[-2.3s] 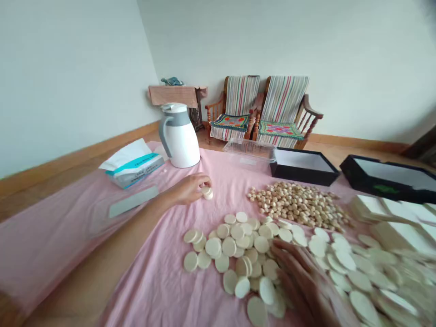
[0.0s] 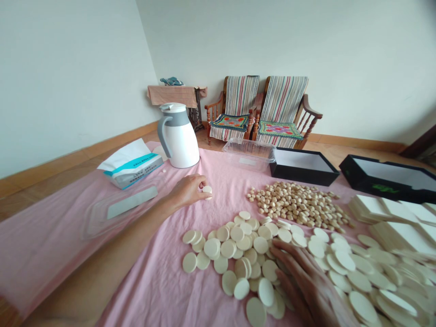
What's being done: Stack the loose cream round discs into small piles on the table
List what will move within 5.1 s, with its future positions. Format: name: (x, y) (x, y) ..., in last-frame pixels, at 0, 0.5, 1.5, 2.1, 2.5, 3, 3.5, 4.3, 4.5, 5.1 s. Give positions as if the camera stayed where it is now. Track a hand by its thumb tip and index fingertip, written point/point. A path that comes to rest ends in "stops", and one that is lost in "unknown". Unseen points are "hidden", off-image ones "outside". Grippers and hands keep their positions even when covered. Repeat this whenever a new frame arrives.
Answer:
cream round disc: (238, 234) (238, 234) (238, 234) (238, 234) (238, 234) (224, 207) (213, 185) (206, 187) stops
left hand: (211, 196)/(206, 191) (209, 196)/(209, 188) (206, 195)/(211, 189) (207, 194)/(215, 183) (231, 242)/(248, 232) (231, 238)/(249, 244) (213, 191)/(213, 185) (208, 195)/(206, 189) (209, 196)/(207, 190) (217, 234)/(217, 224)

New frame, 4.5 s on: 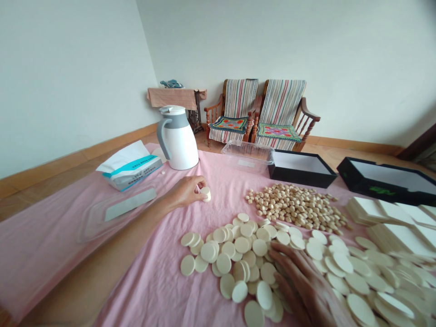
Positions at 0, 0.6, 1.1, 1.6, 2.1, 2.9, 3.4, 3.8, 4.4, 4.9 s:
cream round disc: (219, 235) (219, 235) (225, 222) (223, 223) (202, 185) (205, 189) stops
left hand: (208, 198)/(206, 192) (215, 237)/(215, 226) (225, 224)/(228, 218) (216, 229)/(235, 229) (201, 190)/(210, 181) (202, 193)/(212, 187) (205, 194)/(210, 191) (212, 190)/(217, 181) (207, 220)/(214, 216) (205, 219)/(211, 217)
right hand: (280, 275)/(270, 254) (281, 276)/(270, 256) (281, 276)/(270, 254) (280, 276)/(270, 254) (281, 276)/(270, 255) (280, 274)/(270, 254) (281, 275)/(270, 254) (280, 274)/(270, 253) (286, 272)/(273, 256) (251, 233)/(249, 229)

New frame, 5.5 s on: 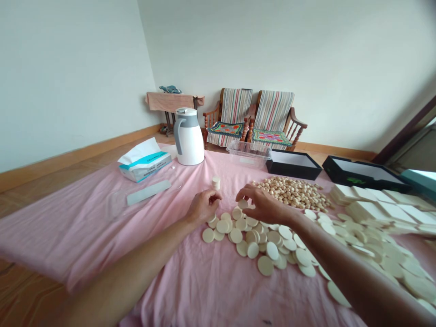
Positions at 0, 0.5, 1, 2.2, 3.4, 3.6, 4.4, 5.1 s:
cream round disc: (243, 203) (235, 190) (229, 191) (229, 191) (229, 191) (229, 191) hidden hidden
cream round disc: hidden hidden hidden hidden (238, 215) (238, 214) (234, 189) (233, 190)
left hand: (218, 201)/(222, 200) (204, 193)/(208, 189) (209, 197)/(209, 178) (212, 198)/(210, 177) (207, 192)/(204, 176) (208, 193)/(205, 178) stops
right hand: (246, 209)/(238, 204) (235, 195)/(230, 189) (241, 207)/(231, 202) (239, 188)/(237, 187) (245, 209)/(235, 209) (244, 219)/(233, 219) (237, 187)/(232, 187) (234, 196)/(231, 183)

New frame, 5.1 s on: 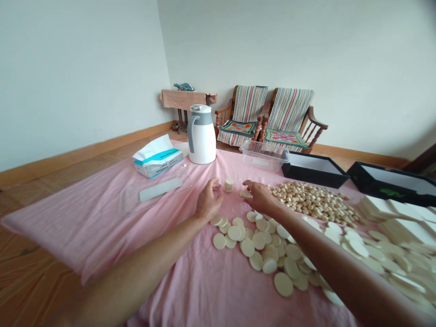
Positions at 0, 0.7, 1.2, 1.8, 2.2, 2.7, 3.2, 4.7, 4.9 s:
cream round disc: (216, 220) (216, 220) (226, 207) (235, 182) (229, 181) (230, 181) (230, 181) hidden hidden
cream round disc: hidden hidden hidden hidden hidden (245, 192) (241, 181) (230, 180) (230, 180)
left hand: (220, 194)/(220, 180) (216, 186)/(215, 178) (206, 179)/(208, 177) (212, 180)/(214, 179) (211, 180)/(214, 179) (214, 181)/(215, 180) (214, 181)/(216, 180) (218, 191)/(219, 178) (219, 197)/(222, 178)
right hand: (247, 200)/(244, 185) (230, 211)/(226, 205) (227, 211)/(219, 204) (240, 186)/(230, 176) (237, 184)/(225, 173) (248, 199)/(240, 190) (241, 186)/(237, 179) (246, 190)/(239, 189) (242, 194)/(234, 196)

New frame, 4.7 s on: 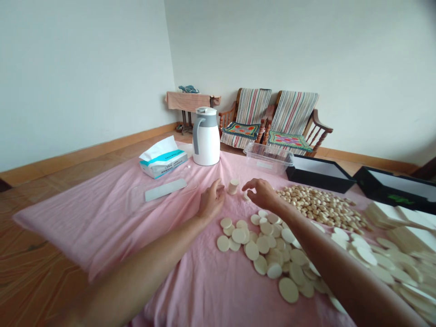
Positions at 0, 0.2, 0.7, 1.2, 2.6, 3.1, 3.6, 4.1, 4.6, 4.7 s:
cream round disc: (226, 223) (226, 223) (226, 223) (226, 223) (226, 221) (229, 203) (252, 196) (248, 189) stops
left hand: (222, 193)/(223, 180) (222, 198)/(226, 180) (222, 199)/(225, 179) (224, 200)/(232, 183) (227, 232)/(232, 219) (234, 211)/(233, 204) (251, 200)/(256, 198) (248, 194)/(249, 191) stops
right hand: (249, 192)/(242, 191) (245, 196)/(237, 198) (244, 196)/(235, 196) (244, 191)/(237, 189) (283, 247)/(276, 247) (276, 248)/(268, 247) stops

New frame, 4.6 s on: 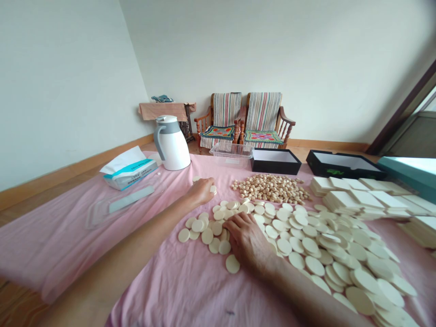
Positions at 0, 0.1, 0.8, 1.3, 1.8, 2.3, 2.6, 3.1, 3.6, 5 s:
cream round disc: (196, 179) (196, 179) (196, 179) (196, 179) (197, 179) (197, 178) (198, 175) hidden hidden (208, 188)
left hand: (213, 192)/(214, 188) (212, 191)/(214, 187) (212, 192)/(215, 187) (210, 194)/(217, 193) (205, 185)/(212, 180) (195, 184)/(203, 179) (197, 179)/(201, 177) (209, 192)/(209, 190) (215, 194)/(214, 187) (200, 195)/(203, 195)

